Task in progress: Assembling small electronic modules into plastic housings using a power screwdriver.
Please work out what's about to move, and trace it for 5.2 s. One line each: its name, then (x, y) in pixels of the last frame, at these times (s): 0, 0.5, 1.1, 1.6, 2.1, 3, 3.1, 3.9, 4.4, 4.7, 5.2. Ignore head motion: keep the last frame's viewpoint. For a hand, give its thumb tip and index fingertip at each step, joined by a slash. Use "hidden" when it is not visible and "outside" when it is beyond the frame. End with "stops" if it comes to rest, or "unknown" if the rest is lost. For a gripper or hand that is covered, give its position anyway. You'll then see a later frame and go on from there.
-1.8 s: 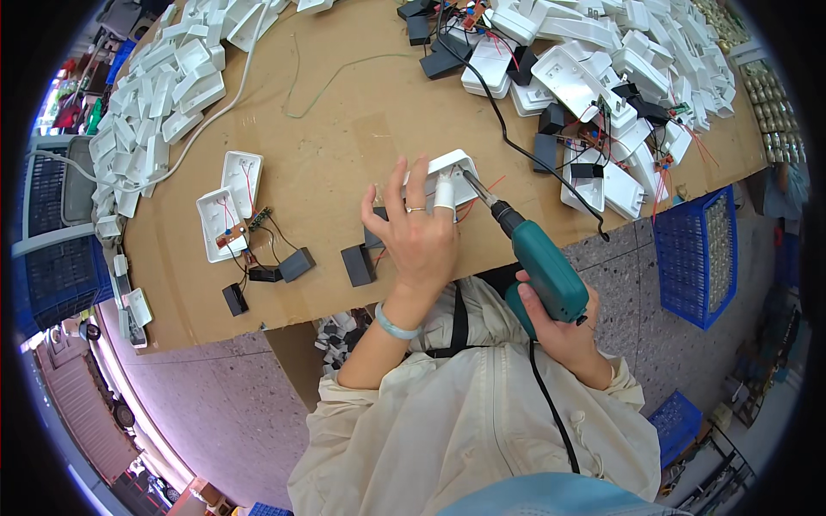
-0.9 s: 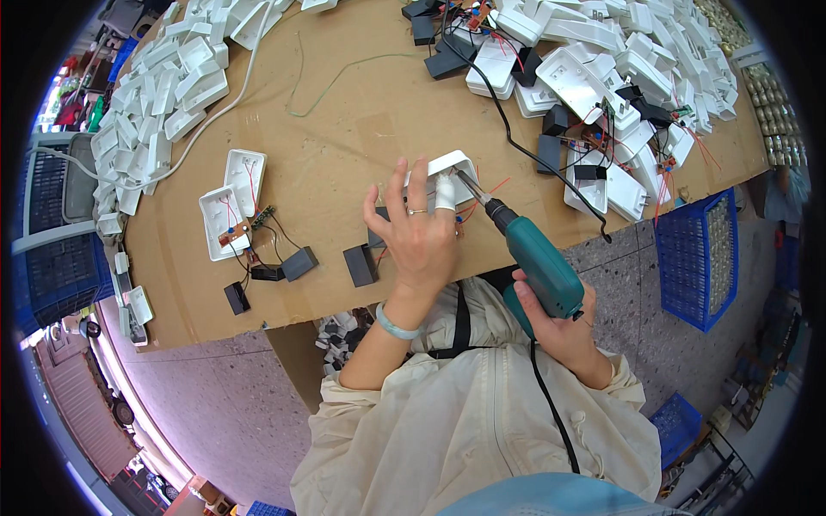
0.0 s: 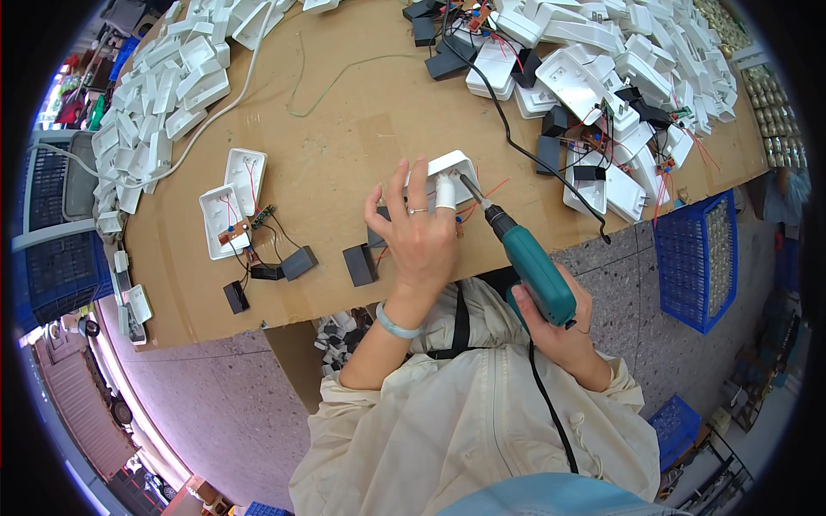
teal soldering gun: (533, 268) (535, 264) (534, 262) (535, 265) (535, 263) (589, 275) (587, 274) (586, 278) (586, 280) (586, 278) (573, 288)
left hand: (441, 208)/(440, 196) (439, 202)/(435, 190) (440, 203)/(435, 192) (448, 206)/(435, 187) (451, 205)/(436, 184) (389, 234)/(355, 214) (384, 241)/(357, 221) (386, 262)/(376, 251) (371, 258)/(362, 253) (434, 243)/(433, 230) (439, 199)/(439, 180)
right hand: (516, 290)/(526, 276) (515, 288)/(529, 272) (516, 287)/(529, 273) (516, 287)/(526, 272) (516, 287)/(529, 274) (557, 301)/(565, 270) (558, 299)/(565, 268) (554, 306)/(559, 276) (555, 305)/(561, 274) (556, 305)/(562, 273) (543, 315)/(548, 290)

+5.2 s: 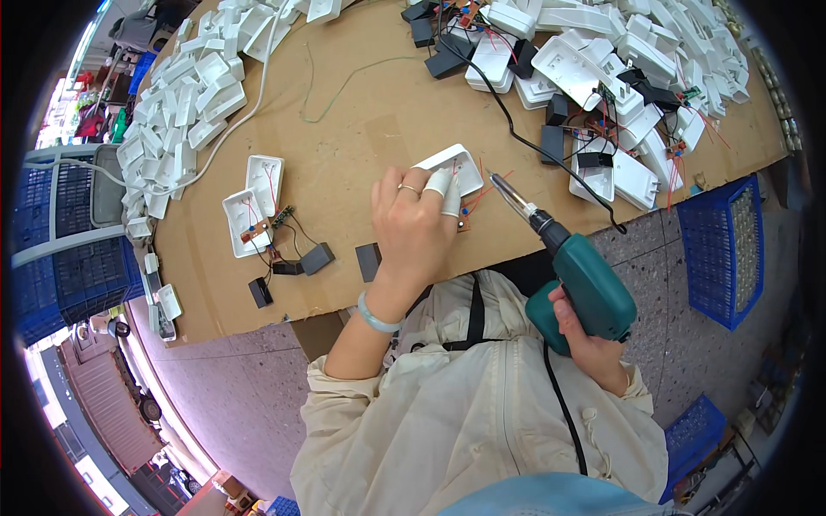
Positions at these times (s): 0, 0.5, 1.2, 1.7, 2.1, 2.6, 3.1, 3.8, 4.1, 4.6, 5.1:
teal soldering gun: (583, 279) (561, 274) (551, 260) (545, 256) (547, 257) (551, 257) (551, 257) (552, 258) (578, 272) (579, 272) (560, 260)
right hand: (553, 307)/(558, 282) (537, 299)/(546, 280) (530, 286)/(538, 265) (527, 282)/(537, 263) (527, 283)/(535, 266) (529, 284)/(536, 268) (528, 285)/(537, 269) (530, 287)/(537, 271) (548, 302)/(552, 277) (552, 303)/(554, 274) (537, 287)/(542, 273)

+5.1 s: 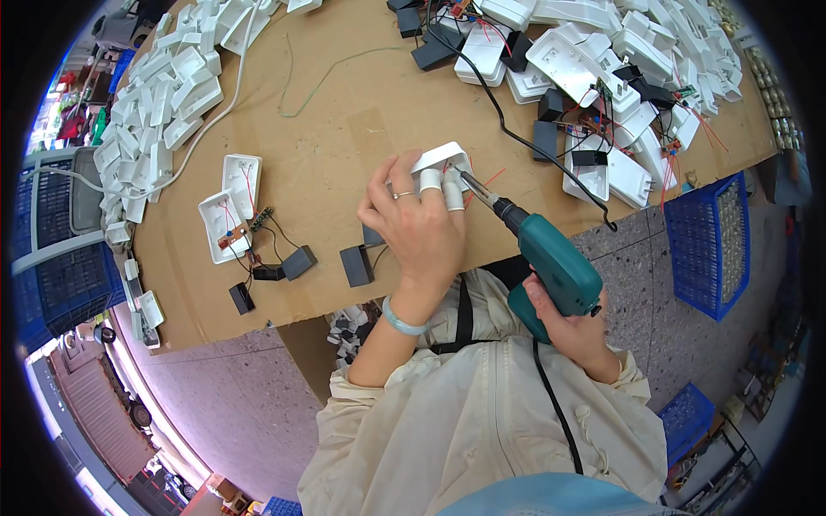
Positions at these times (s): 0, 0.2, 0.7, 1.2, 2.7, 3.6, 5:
teal soldering gun: (552, 261) (548, 255) (542, 254) (547, 257) (586, 263) (545, 252) (549, 259)
right hand: (529, 288)/(534, 273) (526, 283)/(531, 269) (521, 282)/(529, 268) (524, 286)/(531, 268) (557, 292)/(559, 261) (524, 280)/(532, 267) (525, 288)/(533, 270)

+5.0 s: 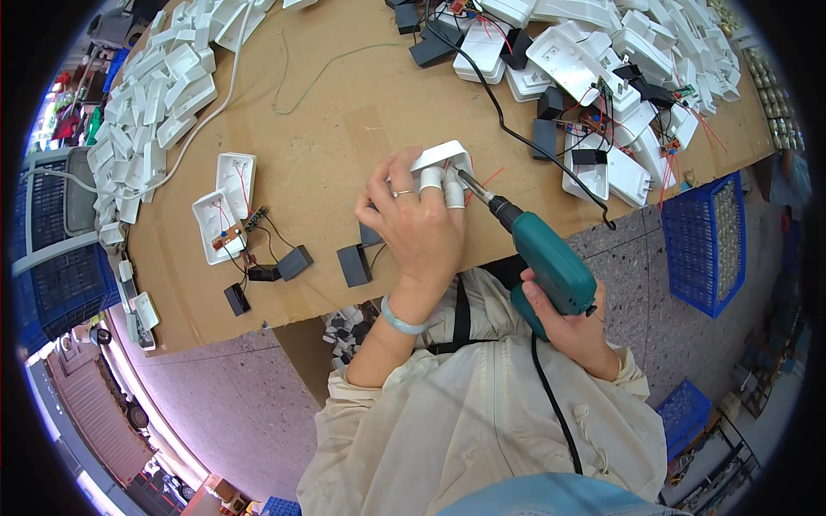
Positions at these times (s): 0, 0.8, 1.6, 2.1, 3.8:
teal soldering gun: (547, 258) (579, 267) (582, 256) (620, 235) hidden
white plastic housing: (440, 168) (440, 168) (249, 191) (246, 215) (246, 215)
black capacitor wired to a small circuit board: (354, 264) (354, 264) (325, 279) hidden (319, 267)
left hand: (449, 189)/(432, 176) (445, 183)/(432, 173) (264, 193)/(254, 192) (407, 133)/(388, 120) (471, 183)/(454, 174)
right hand: (524, 287)/(531, 269) (548, 298)/(551, 265) (557, 283)/(562, 252) (587, 256)/(594, 231) unknown

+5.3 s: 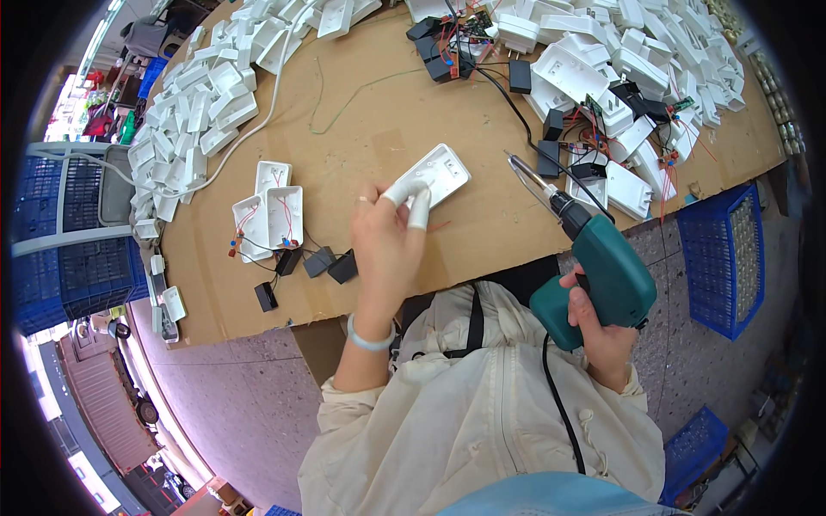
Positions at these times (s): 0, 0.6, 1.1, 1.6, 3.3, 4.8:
teal soldering gun: (604, 267) (570, 277) (549, 271) hidden (546, 267) (551, 266)
white plastic housing: (429, 179) (456, 190) stops
left hand: (428, 200)/(425, 189) (458, 206)/(454, 197) stops
right hand: (572, 292)/(577, 262) (543, 303)/(549, 287) (531, 295)/(538, 278) unknown

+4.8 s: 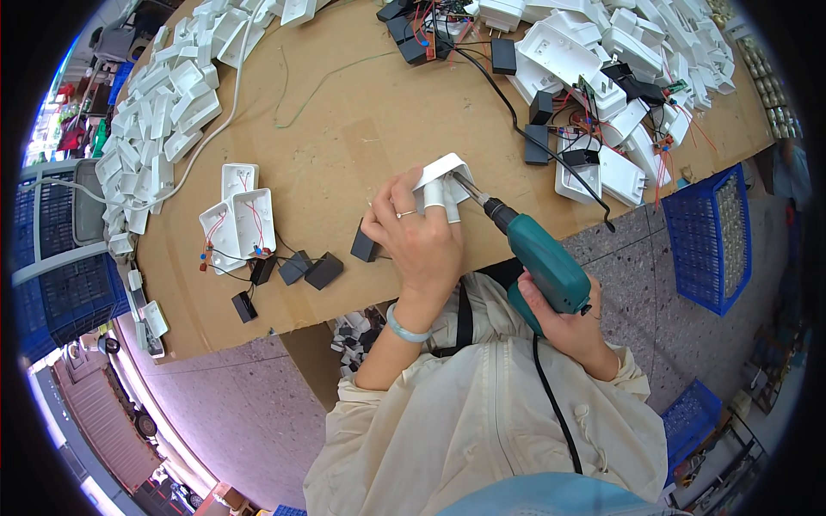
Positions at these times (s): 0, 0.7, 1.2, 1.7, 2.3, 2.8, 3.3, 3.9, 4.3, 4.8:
teal soldering gun: (542, 259) (539, 258) (541, 259) (540, 260) (573, 273) (581, 277) (580, 284) (568, 278) (547, 260) (542, 256)
right hand: (521, 286)/(529, 271) (519, 284)/(529, 267) (521, 285)/(530, 270) (520, 285)/(530, 269) (546, 298)/(550, 276) (553, 304)/(556, 273) (549, 309)/(554, 284) (540, 301)/(545, 286) (523, 287)/(530, 273) (519, 282)/(527, 267)

